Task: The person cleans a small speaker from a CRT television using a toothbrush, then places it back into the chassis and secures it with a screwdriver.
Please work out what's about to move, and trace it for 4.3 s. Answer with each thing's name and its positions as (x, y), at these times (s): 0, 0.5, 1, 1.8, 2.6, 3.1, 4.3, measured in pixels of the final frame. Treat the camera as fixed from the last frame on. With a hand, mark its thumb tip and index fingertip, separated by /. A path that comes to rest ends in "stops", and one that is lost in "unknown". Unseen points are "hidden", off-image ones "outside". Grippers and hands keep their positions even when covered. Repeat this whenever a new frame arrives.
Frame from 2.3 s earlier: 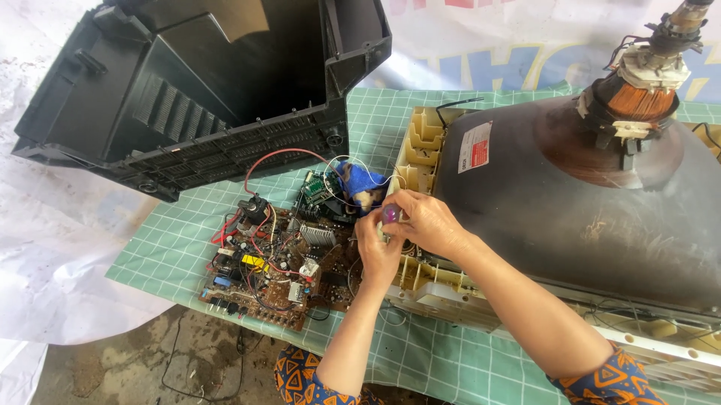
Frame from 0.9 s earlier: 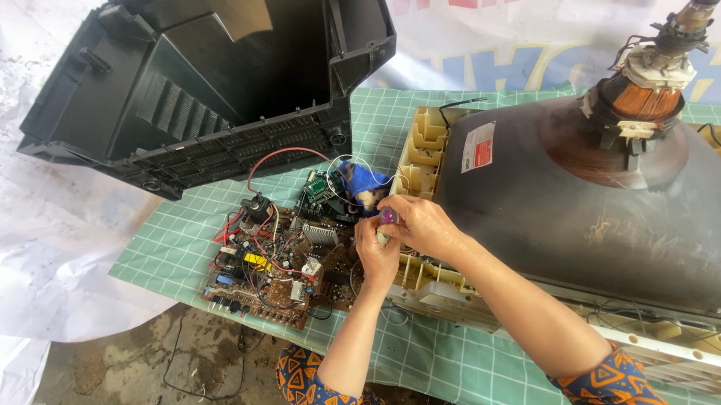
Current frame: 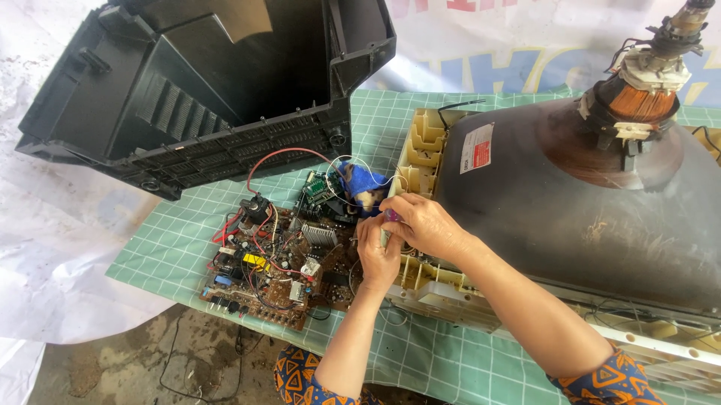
purple-handled screwdriver: (390, 219) (392, 211) (392, 207) (379, 196) (370, 201) (412, 190) (471, 358)
left hand: (402, 225)/(391, 217) (409, 211)/(394, 197) (414, 198)/(403, 208) (397, 182)/(395, 206) (395, 188)/(390, 201) (416, 209)/(409, 183) outside
right hand: (385, 227)/(383, 207) (379, 222)/(383, 201) (407, 182)/(399, 173) (412, 178)/(402, 177) (409, 181)/(405, 188) (403, 199)/(403, 190) (516, 347)/(521, 351)

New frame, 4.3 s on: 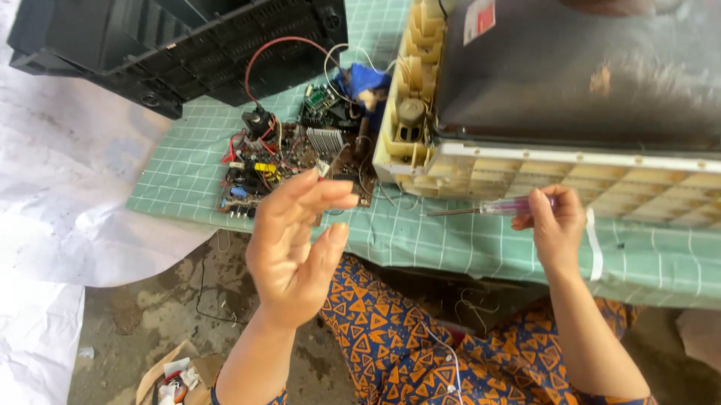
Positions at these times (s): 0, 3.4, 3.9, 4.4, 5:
purple-handled screwdriver: (496, 207) (491, 250) (491, 250) (491, 250) (499, 231)

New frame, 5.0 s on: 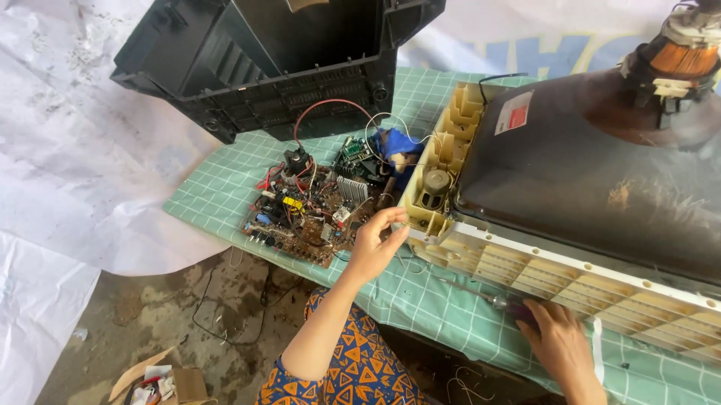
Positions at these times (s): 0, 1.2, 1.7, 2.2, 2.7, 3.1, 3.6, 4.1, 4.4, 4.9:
purple-handled screwdriver: (498, 303) (550, 278) (524, 176) (506, 145) (507, 148) (510, 150) (497, 159) (452, 185) (447, 192) (466, 179)
left hand: (406, 232)/(405, 210) (413, 208)/(415, 196) (411, 210)/(412, 213) (411, 227)/(412, 224) (406, 224)/(411, 229) (407, 220)/(411, 227) (409, 218)/(412, 225) (409, 199)/(418, 181) (408, 200)/(418, 182) (408, 194)/(415, 181)
right hand: (522, 325)/(530, 300) (586, 321)/(598, 294) (557, 210)/(572, 189) (535, 146)/(542, 137) (526, 145)/(533, 138) (529, 146)/(536, 141) (517, 153)/(523, 149) (464, 187)/(464, 175) (447, 199)/(450, 187) (480, 166)/(485, 165)

